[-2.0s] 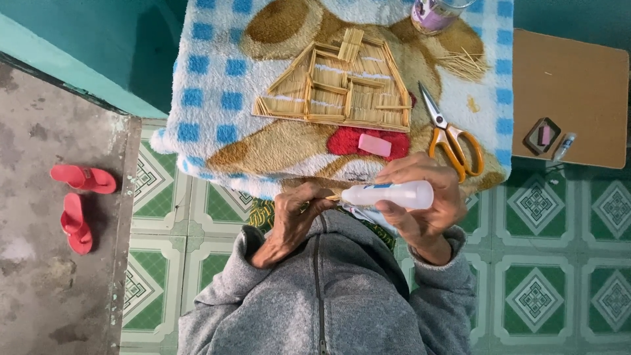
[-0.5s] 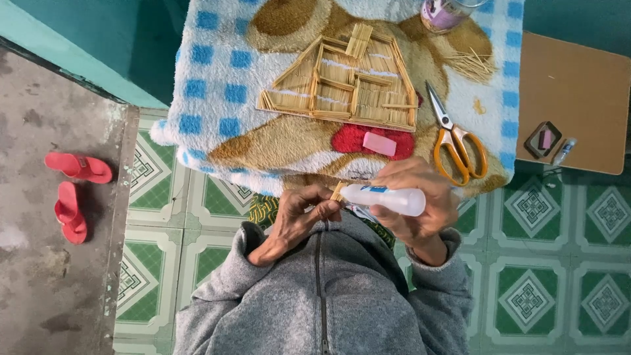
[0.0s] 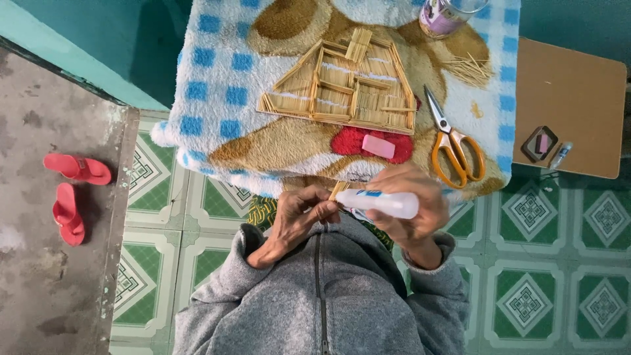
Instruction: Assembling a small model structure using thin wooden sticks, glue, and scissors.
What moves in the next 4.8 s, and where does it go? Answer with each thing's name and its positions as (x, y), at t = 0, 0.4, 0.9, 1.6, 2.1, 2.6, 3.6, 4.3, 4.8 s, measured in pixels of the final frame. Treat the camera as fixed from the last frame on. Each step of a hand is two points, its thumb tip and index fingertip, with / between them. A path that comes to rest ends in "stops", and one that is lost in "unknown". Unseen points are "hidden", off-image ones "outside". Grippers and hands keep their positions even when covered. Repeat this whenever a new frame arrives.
white plastic glue bottle: (378, 202) (390, 191) (365, 204) (361, 206) (370, 203) (383, 201) (389, 192) (381, 199) (376, 203)
right hand: (366, 209)/(390, 191) (380, 197)/(404, 178) (351, 212)/(373, 194) (347, 215)/(367, 198) (359, 212)/(375, 199) (373, 209)/(395, 190) (383, 204)/(409, 184) (373, 214)/(397, 191) (367, 216)/(388, 198)

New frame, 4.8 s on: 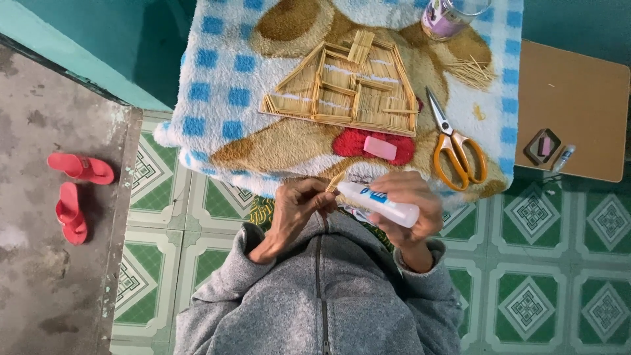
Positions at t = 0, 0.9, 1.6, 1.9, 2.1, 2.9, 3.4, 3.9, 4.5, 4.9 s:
white plastic glue bottle: (378, 203) (401, 177) (383, 198) (405, 193) (420, 192) (415, 153) (453, 156) (444, 126) (445, 130) (429, 130)
left hand: (337, 195)/(334, 201) (337, 197)/(337, 198) (330, 189)/(332, 186) (327, 190)/(331, 188) (334, 195)/(337, 198) (327, 192)/(330, 195) (331, 190)/(336, 194) (336, 188)/(339, 193) (341, 191)/(344, 195) (343, 191)/(343, 195)
right hand: (369, 216)/(390, 199) (417, 181)/(419, 160) (375, 205)/(402, 192) (404, 198)/(436, 189) (434, 205)/(452, 188) (429, 156)/(409, 150) (431, 163)/(444, 153) (431, 133)/(446, 133) (426, 139)/(452, 134) (422, 140)/(446, 123)

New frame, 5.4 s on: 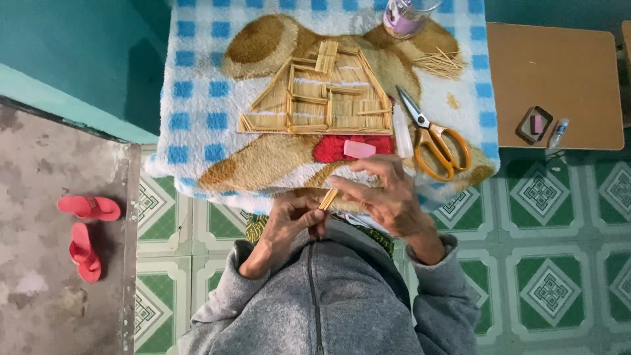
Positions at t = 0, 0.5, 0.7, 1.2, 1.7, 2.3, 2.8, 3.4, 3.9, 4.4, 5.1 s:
small bundle of thin wooden sticks: (327, 199) (325, 202) (322, 205) (318, 203) (321, 197) (323, 213) (321, 204) (318, 205) stops
left hand: (326, 213)/(325, 219) (321, 215)/(323, 220) (319, 214)/(322, 221) (322, 214)/(320, 215) (323, 212)/(323, 217) (322, 225)/(320, 235) (318, 216)/(321, 217) (323, 215)/(324, 226) (321, 223)/(319, 231) stops
right hand: (344, 196)/(333, 182) (335, 195)/(328, 180) (334, 197)/(328, 183) (318, 218)/(312, 208) (313, 207)/(312, 202) (317, 224)/(311, 221) (309, 213)/(313, 209) (310, 219)/(310, 219) (311, 221)/(310, 218) (312, 211)/(310, 211) (309, 215)/(307, 215)

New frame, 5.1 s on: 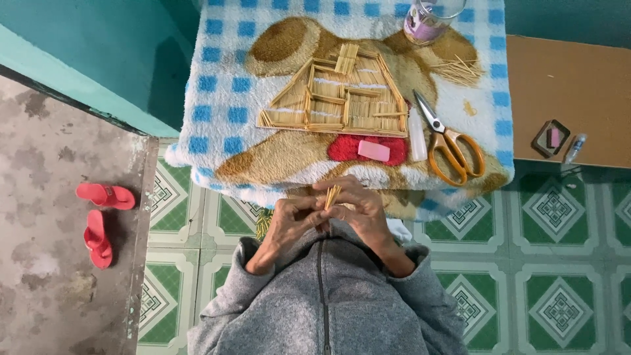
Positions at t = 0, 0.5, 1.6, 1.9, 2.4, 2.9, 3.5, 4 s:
small bundle of thin wooden sticks: (331, 196) (324, 201) (307, 200) (307, 200) (309, 200) (307, 188) (317, 189) (318, 189)
left hand: (334, 210)/(331, 220) (317, 205)/(317, 191) (308, 197)/(311, 199) (312, 205)/(315, 204) (319, 213)/(321, 215) (316, 192)/(325, 195) (315, 192)/(310, 188) (312, 189)/(314, 189)
right hand: (325, 207)/(322, 207) (329, 203)/(323, 211) (319, 212)/(317, 207) (320, 212)/(319, 215) (322, 212)/(317, 219) (319, 199)/(322, 198) (324, 192)/(321, 180) (320, 190)/(326, 192)

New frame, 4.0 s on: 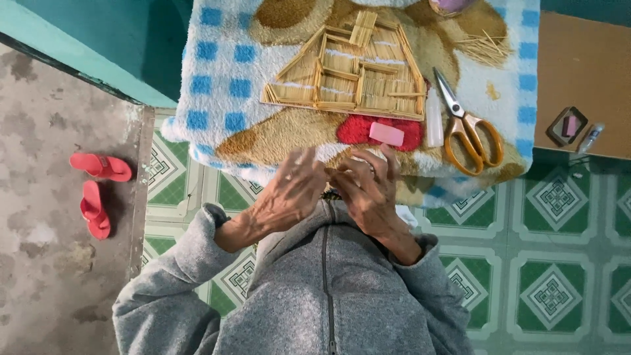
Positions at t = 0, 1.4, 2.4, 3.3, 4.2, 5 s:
small bundle of thin wooden sticks: (327, 176) (320, 192) (323, 182) (310, 171) (311, 168) (314, 173)
left hand: (322, 176)/(323, 176) (325, 202)/(332, 200) (329, 184)/(323, 184) (317, 173)/(317, 181) stops
right hand: (330, 176)/(336, 179) (331, 202)/(328, 213) (332, 190)/(325, 190) (331, 205)/(337, 185) (337, 199)/(345, 167) (377, 178)/(381, 160)

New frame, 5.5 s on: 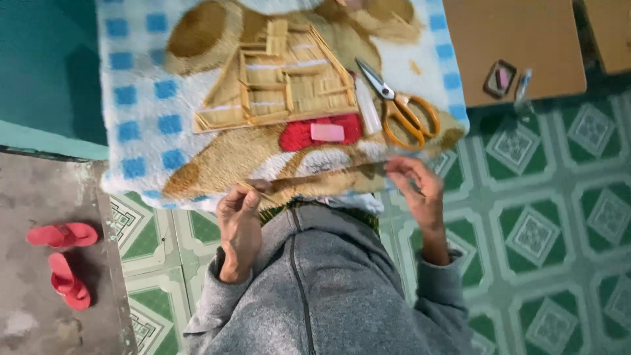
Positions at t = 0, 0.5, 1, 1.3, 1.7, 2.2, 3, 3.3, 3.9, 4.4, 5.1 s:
small bundle of thin wooden sticks: (254, 191) (263, 188) (264, 185) (269, 179) (265, 172) (280, 130) (272, 136) (256, 128) (229, 144) (258, 136) (278, 146)
orange-handled scissors: (394, 103) (394, 103) (394, 103) (394, 103) (394, 103) (394, 103) (404, 104) (424, 113) (305, 184) (330, 168) (358, 152)
left hand: (259, 187)/(260, 195) (269, 186)/(269, 192) (267, 183)/(266, 189) (273, 175)/(271, 182) (271, 170)/(271, 181) (222, 186)/(280, 128) (267, 135)/(270, 142) (257, 132)/(259, 132) (243, 137)/(241, 132) (262, 135)/(266, 134) (284, 154)/(282, 148)
right hand: (391, 171)/(390, 161) (378, 211)/(376, 203) (378, 207)/(383, 215) (384, 192)/(382, 195) (384, 199)/(390, 193) (421, 137)/(432, 123) (418, 132)/(420, 104) (432, 141)/(432, 121) (328, 202)/(301, 214) (336, 188)/(332, 175) (372, 175)/(373, 145)

